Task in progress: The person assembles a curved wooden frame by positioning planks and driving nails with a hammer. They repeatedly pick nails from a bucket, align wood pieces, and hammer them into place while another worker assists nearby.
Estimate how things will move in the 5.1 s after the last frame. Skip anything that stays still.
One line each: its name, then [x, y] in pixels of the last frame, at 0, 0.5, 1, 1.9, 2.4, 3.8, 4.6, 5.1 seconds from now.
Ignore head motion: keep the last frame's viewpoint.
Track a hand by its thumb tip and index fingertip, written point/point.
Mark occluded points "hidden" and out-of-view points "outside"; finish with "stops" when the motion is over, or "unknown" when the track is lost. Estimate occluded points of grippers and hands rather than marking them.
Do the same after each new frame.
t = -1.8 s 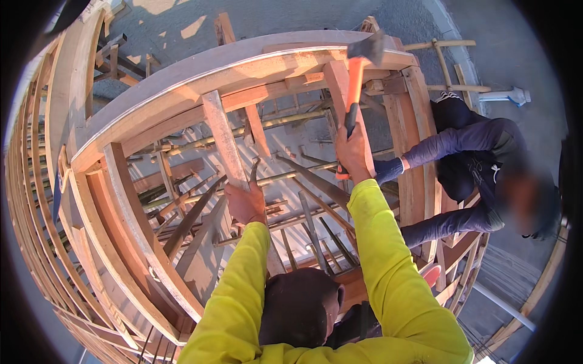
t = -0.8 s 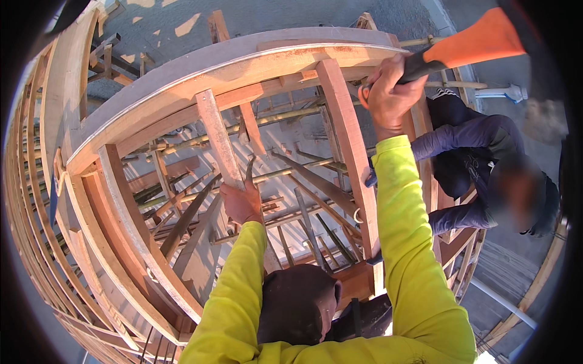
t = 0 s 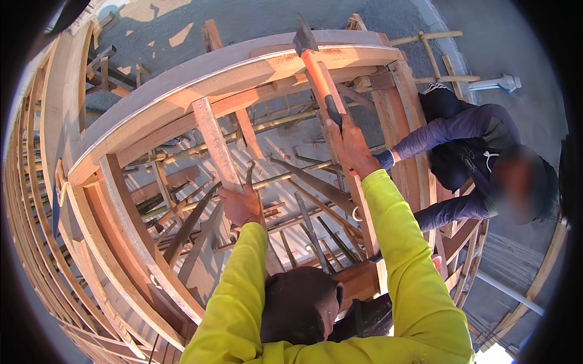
orange-handled hatchet: [321, 82] [328, 88] [320, 85] [323, 89] [331, 97] [335, 97] [339, 259] [347, 276]
left hand: [246, 184]/[229, 191] [248, 183]/[230, 186] [251, 184]/[232, 187] [248, 185]/[230, 191] [246, 184]/[229, 190] [241, 183]/[224, 190] [231, 171]/[207, 176] [341, 190]/[327, 180]
right hand: [329, 125]/[338, 119] [360, 104]/[364, 91] [350, 95]/[352, 84] [345, 102]/[349, 94] [363, 109]/[370, 107] [335, 123]/[337, 130] [341, 287]/[345, 278] [348, 302]/[352, 291]

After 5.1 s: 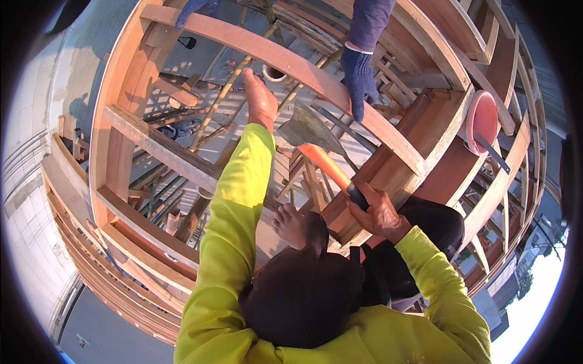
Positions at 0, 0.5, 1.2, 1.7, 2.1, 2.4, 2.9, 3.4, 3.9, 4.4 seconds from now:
orange-handled hatchet: [328, 166] [412, 159] [420, 162] [439, 169] [486, 210] [500, 172] [441, 163] [482, 136] [446, 191] [458, 182]
reddish wooden plank: [296, 68] [286, 60] [291, 64] [298, 69] [303, 81] [304, 83] [297, 77] [300, 81] [310, 87] [304, 82]
left hand: [245, 65]/[247, 69] [266, 39]/[268, 52] [261, 40]/[266, 43] [266, 36]/[264, 52] [260, 39]/[262, 49] [256, 41]/[261, 49] [255, 39]/[254, 49] [256, 39]/[248, 49] [347, 121]/[362, 106] [342, 126]/[358, 110]
right hand: [350, 205]/[350, 186] [396, 196]/[398, 191] [395, 189]/[396, 189] [416, 186]/[411, 193] [461, 213]/[458, 209] [487, 183]/[479, 181] [445, 181]/[445, 181] [477, 148]/[474, 156] [437, 213]/[443, 206] [446, 204]/[446, 204]

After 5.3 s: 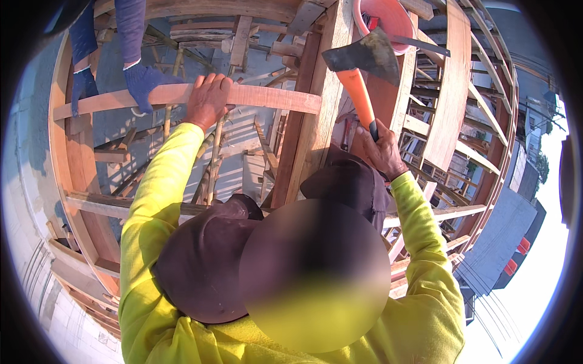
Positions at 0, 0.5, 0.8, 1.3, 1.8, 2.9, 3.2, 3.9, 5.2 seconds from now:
orange-handled hatchet: [360, 98] [375, 93] [351, 124] [353, 114] [373, 110] [116, 90] [137, 97] [90, 80] [116, 84]
reddish wooden plank: [182, 94] [183, 95] [184, 93] [185, 94] [166, 90] [144, 88] [150, 88] [142, 93] [150, 86]
left hand: [227, 102]/[228, 85] [225, 104]/[228, 86] [225, 102]/[228, 84] [227, 93]/[228, 75] [234, 98]/[236, 85] [213, 87]/[210, 74] [209, 88]/[211, 78] [218, 90]/[215, 71] [240, 93]/[236, 79]
right hand: [360, 133]/[364, 132] [373, 121]/[368, 125] [360, 146]/[367, 147] [363, 127]/[365, 130] [377, 136]/[379, 136] [137, 108]/[133, 94] [153, 109]/[158, 99] [114, 105]/[119, 94] [141, 98]/[146, 86]

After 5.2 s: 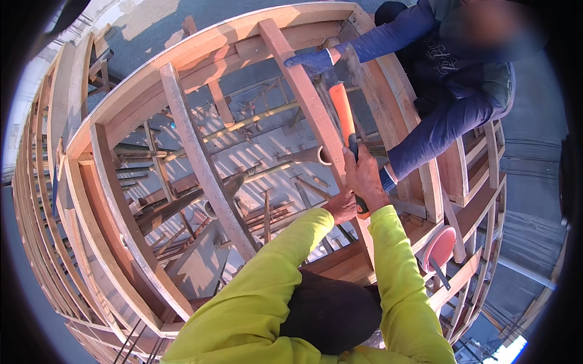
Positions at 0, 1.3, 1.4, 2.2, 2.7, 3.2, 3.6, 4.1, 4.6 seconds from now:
orange-handled hatchet: [346, 123] [398, 279] [396, 280] [418, 287] [410, 276] [380, 278] [387, 278] [404, 289] [391, 281]
reddish wooden plank: [328, 136] [369, 214] [370, 216] [367, 221] [366, 218] [364, 210] [362, 200] [369, 213] [371, 216]
left hand: [364, 220]/[370, 211] [335, 206]/[352, 191] [335, 205]/[352, 191] [335, 193]/[350, 185] [340, 195]/[353, 187] [351, 196]/[359, 189] [357, 200]/[363, 193] [342, 195]/[356, 189] [337, 192]/[352, 186]
right hand: [347, 160]/[353, 156] [392, 295]/[395, 289] [389, 295]/[390, 289] [404, 299]/[406, 291] [397, 290]/[398, 288] [378, 290]/[383, 289] [384, 289]/[387, 287] [386, 294]/[390, 292] [375, 291]/[374, 291]

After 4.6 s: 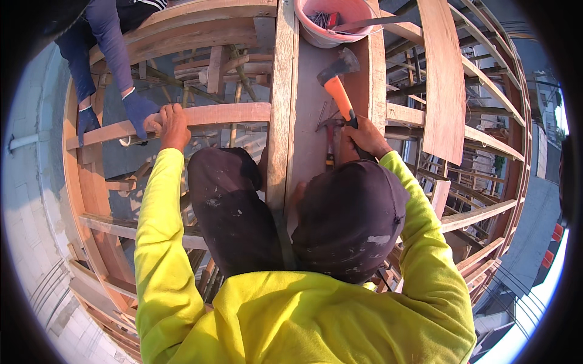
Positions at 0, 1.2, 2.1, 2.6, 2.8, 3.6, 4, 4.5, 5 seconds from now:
orange-handled hatchet: [342, 98] [303, 101] stops
reddish wooden plank: [164, 119] [188, 116] [311, 104] [311, 104] [311, 104] [311, 104] [311, 104] hidden hidden
red claw hammer: [330, 144] hidden [333, 145] [317, 155] [332, 154] [357, 156] [342, 153] [350, 154] [360, 166]
steel nail: hidden hidden [281, 102] [304, 106] [308, 108] [307, 104] [304, 113] stops
left hand: [181, 129]/[179, 111] [177, 135]/[174, 111] [282, 95]/[283, 95] [303, 108]/[301, 108] [305, 111]/[301, 109] [306, 106]/[304, 108] [301, 114]/[299, 113] [298, 113]/[298, 112] [296, 118]/[298, 115]
right hand: [345, 128]/[347, 128] [320, 115]/[326, 116] [320, 160]/[331, 147] [310, 171]/[310, 156] [323, 173]/[328, 152] [338, 174]/[354, 152] [328, 172]/[337, 149] [337, 168]/[347, 150] [338, 171]/[343, 158]

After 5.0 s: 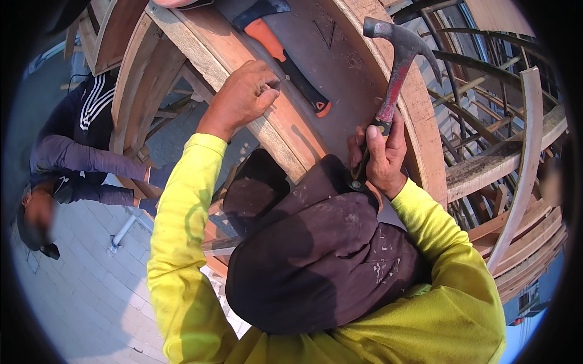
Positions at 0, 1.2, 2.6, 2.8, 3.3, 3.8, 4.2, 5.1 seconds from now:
reddish wooden plank: hidden [177, 200] [182, 190] [184, 186] [184, 182] [184, 183] [184, 183] [174, 183]
red claw hammer: [387, 109] [377, 140] [324, 130] [495, 117] [350, 119] [314, 146] [304, 150] [481, 150]
left hand: [271, 94]/[271, 88] [250, 115]/[225, 103] [245, 119]/[222, 106] [245, 122]/[222, 107] [250, 126]/[228, 111] [245, 116]/[222, 103] [248, 119]/[225, 110] [320, 35]/[316, 34]
right hand: [360, 131]/[363, 101] [362, 141]/[362, 125] [321, 136]/[325, 138] [432, 96]/[412, 104] [368, 122]/[362, 117] [315, 141]/[322, 148] [324, 143]/[325, 147] [463, 182]/[461, 167]

